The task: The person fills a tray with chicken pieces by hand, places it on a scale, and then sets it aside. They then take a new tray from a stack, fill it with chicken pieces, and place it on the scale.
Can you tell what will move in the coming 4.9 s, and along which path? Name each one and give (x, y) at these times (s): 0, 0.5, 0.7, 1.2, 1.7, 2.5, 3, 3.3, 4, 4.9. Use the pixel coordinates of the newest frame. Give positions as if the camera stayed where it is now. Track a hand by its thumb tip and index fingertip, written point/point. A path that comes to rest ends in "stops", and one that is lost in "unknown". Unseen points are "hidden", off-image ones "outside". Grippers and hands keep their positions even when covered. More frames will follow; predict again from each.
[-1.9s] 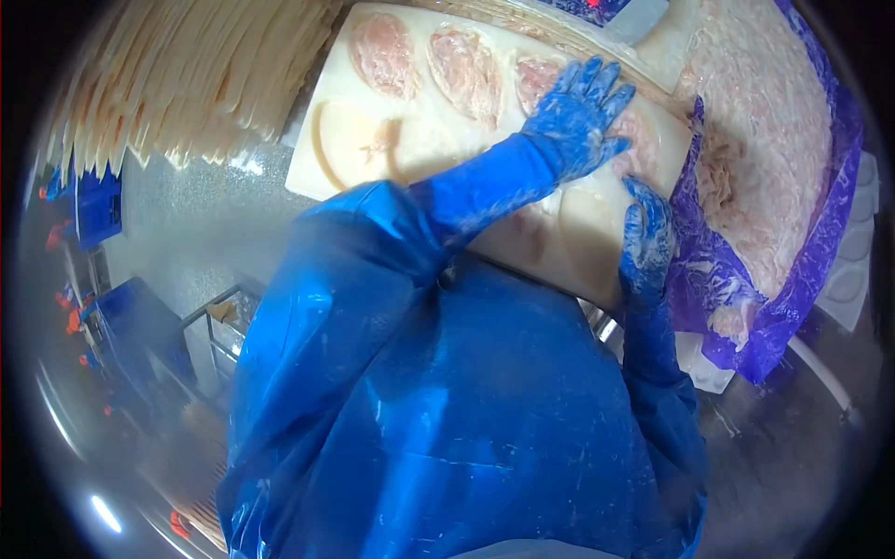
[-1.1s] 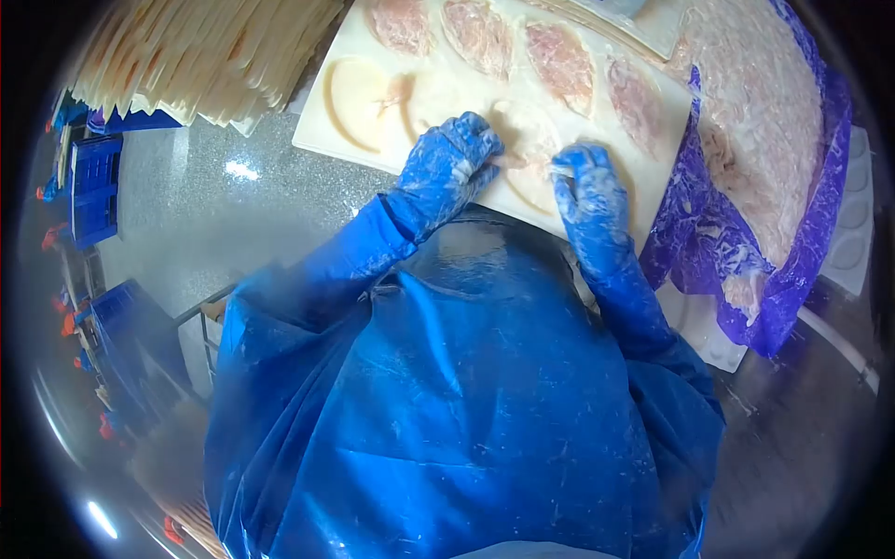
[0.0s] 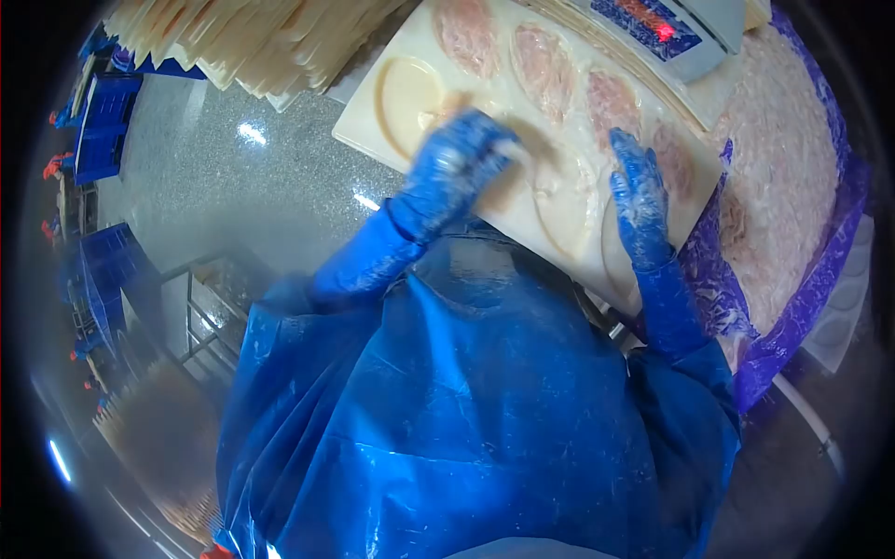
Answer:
small chicken scraps: (509, 148) outside hidden hidden hidden hidden hidden hidden hidden hidden
raw chicken piece: hidden hidden hidden hidden (769, 244) (639, 247) (631, 252) (636, 256) (634, 244) (627, 244)
left hand: (510, 161)/(513, 139) outside (621, 5)/outside (627, 131)/(650, 102) (594, 150)/(616, 131) (626, 240)/(645, 245) (596, 224)/(633, 213) (599, 277)/(639, 241) (595, 283)/(628, 240) (626, 248)/(653, 234)
right hand: (604, 176)/(607, 140) (677, 245)/(681, 226) (718, 247)/(727, 232) (752, 228)/(752, 220) (779, 252)/(773, 231) (624, 267)/(623, 244) (615, 299)/(626, 275) (613, 300)/(632, 273) (610, 311)/(625, 280) (730, 202)/(731, 193)

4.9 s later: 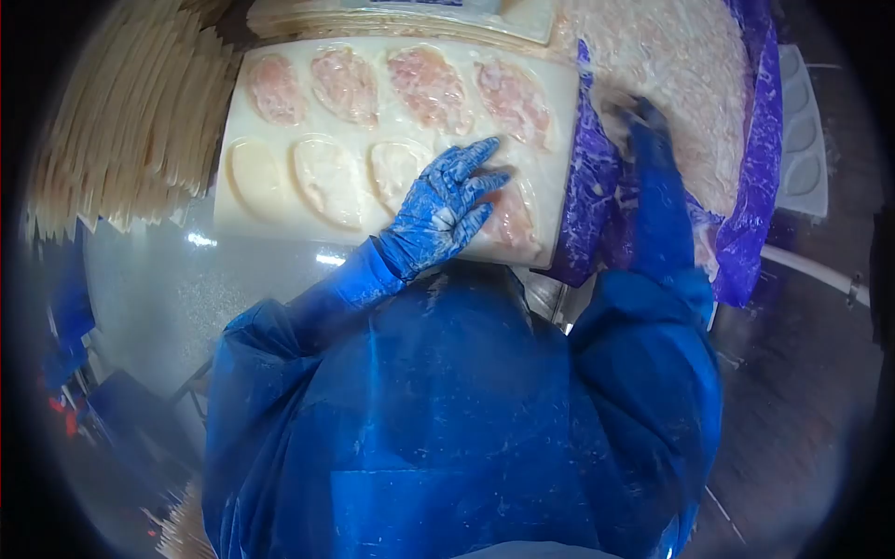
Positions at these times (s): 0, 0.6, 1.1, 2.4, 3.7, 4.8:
raw chicken piece: (625, 106) (386, 202) (418, 199) (405, 177) (409, 187) (409, 187)
left hand: (486, 203)/(506, 175) (366, 197)/(370, 171) (373, 205)/(397, 183) (378, 221)/(393, 185) (245, 191)/(238, 158) (364, 180)/(351, 129)
right hand: (615, 100)/(614, 92) (457, 158)/(452, 143) (466, 226)/(447, 205) (422, 243)/(405, 203) (335, 108)/(325, 95) (593, 136)/(606, 109)

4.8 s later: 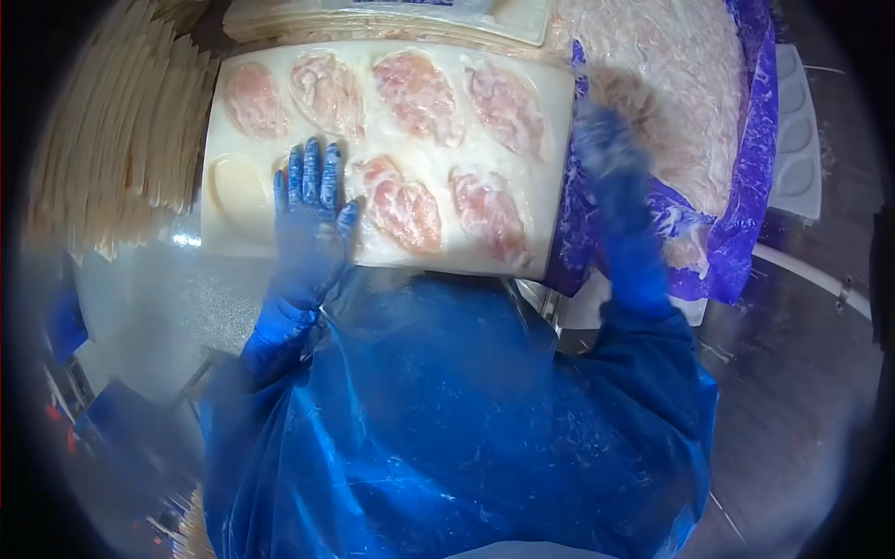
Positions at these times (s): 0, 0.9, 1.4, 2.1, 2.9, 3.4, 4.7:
raw chicken piece: hidden (281, 166) (301, 191) stops
raw chicken piece: hidden hidden (633, 84) (206, 200) (233, 201) stops
left hand: (353, 197)/(338, 145) (349, 206)/(335, 148) (324, 224)/(326, 177) (219, 200)/(224, 167) (208, 189)/(189, 157) (246, 189)/(225, 142) (230, 192)/(222, 156)
right hand: (589, 145)/(603, 118) (647, 96)/(642, 90) (622, 92)/(628, 87) (261, 240)/(228, 211) (274, 243)/(259, 225) (259, 262)/(240, 227) (414, 120)/(403, 102)

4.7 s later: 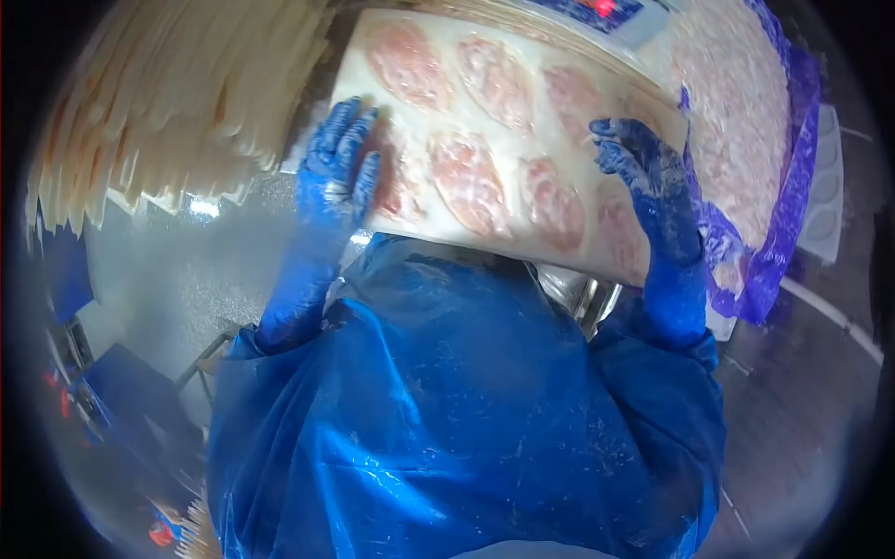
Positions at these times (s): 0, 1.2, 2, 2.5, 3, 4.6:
white plastic mold tray: (510, 140) (510, 140) (510, 140) (510, 140) (544, 151) outside
left hand: (377, 155)/(376, 112) (578, 231)/(591, 174) (553, 222)/(544, 163) (420, 148)/(362, 99) (304, 180)/(264, 153) unknown
right hand: (615, 143)/(601, 122) (675, 212)/(674, 198) (673, 120)/(675, 107) (672, 106)/(674, 100) (764, 139)/(729, 116) (766, 82)/(747, 66)

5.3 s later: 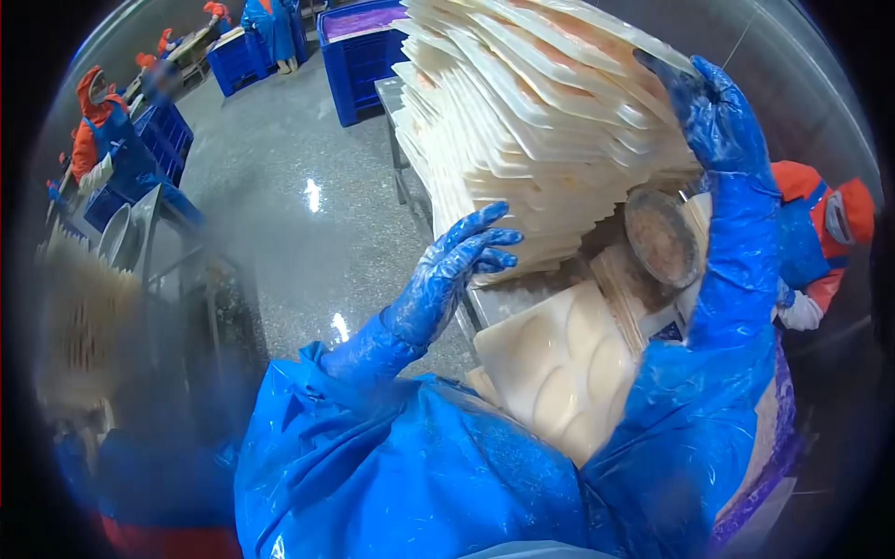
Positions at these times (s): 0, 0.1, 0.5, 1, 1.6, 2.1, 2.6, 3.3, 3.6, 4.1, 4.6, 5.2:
white plastic mold tray: (594, 25) (608, 34) (688, 90) (626, 39) (612, 32) hidden hidden hidden hidden hidden hidden hidden
handful of raw chicken pieces: hidden hidden hidden hidden hidden (662, 500) (701, 495) (572, 439) stops
raw chicken piece: hidden hidden hidden hidden hidden hidden hidden (588, 405) (581, 403) (586, 336) (577, 320) (578, 316)
left hand: (487, 238)/(506, 213) (484, 241)/(504, 216) (616, 140)/(648, 106) outside (541, 306)/(577, 280) (660, 499)/(671, 493) (695, 489)/(712, 478) (577, 392)/(587, 381) (576, 404)/(589, 396) (556, 307)/(570, 303) (594, 279)/(598, 261) (593, 391)/(610, 368)
right hand: (718, 78)/(678, 61) (718, 76)/(672, 70) (738, 401)/(731, 382) (712, 429)/(707, 406) (684, 489)/(694, 489) (647, 505)/(672, 496) (689, 501)/(703, 487) (601, 440)/(612, 435) (584, 410)/(592, 408) (590, 366)/(596, 350) (558, 363)/(565, 346) (596, 437)/(608, 427)

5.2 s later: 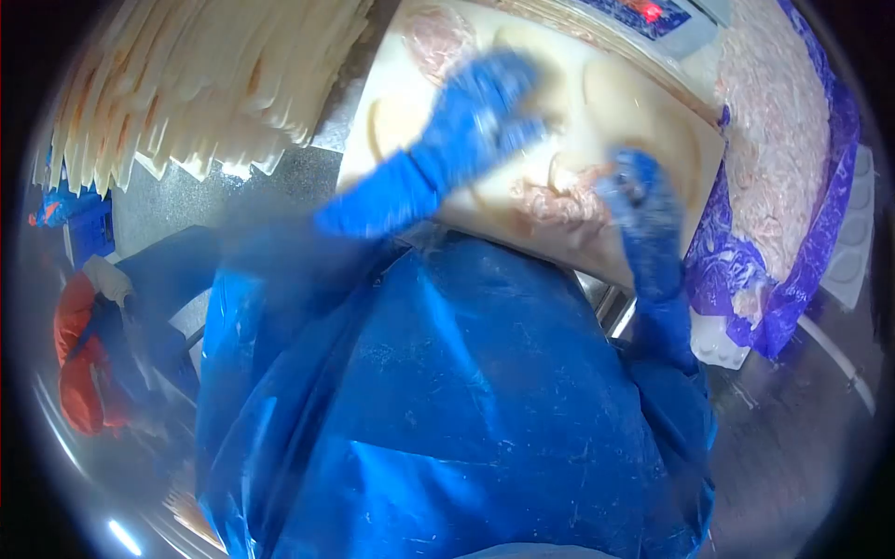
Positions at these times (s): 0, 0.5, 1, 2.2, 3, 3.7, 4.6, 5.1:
handful of raw chicken pieces: (573, 203) (654, 193) (654, 193) (654, 193) (612, 206) (604, 209) stops
raw chicken piece: hidden (552, 207) (530, 97) (539, 73) (527, 73) stops
raw chicken piece: hidden hidden hidden hidden hidden (563, 189) (415, 145) (425, 168)
left hand: (539, 122)/(535, 72) (539, 207)/(543, 180) (473, 65)/(486, 45) (521, 103)/(532, 58) (596, 152)/(587, 96) (543, 223)/(547, 172) (401, 135)/(390, 84) (437, 135)/(412, 82)
right hand: (599, 185)/(606, 158) (578, 205)/(577, 193) (594, 77)/(581, 74) (531, 175)/(524, 133) (661, 200)/(663, 177) (582, 176)/(567, 155) (410, 245)/(395, 192) (462, 247)/(446, 203)

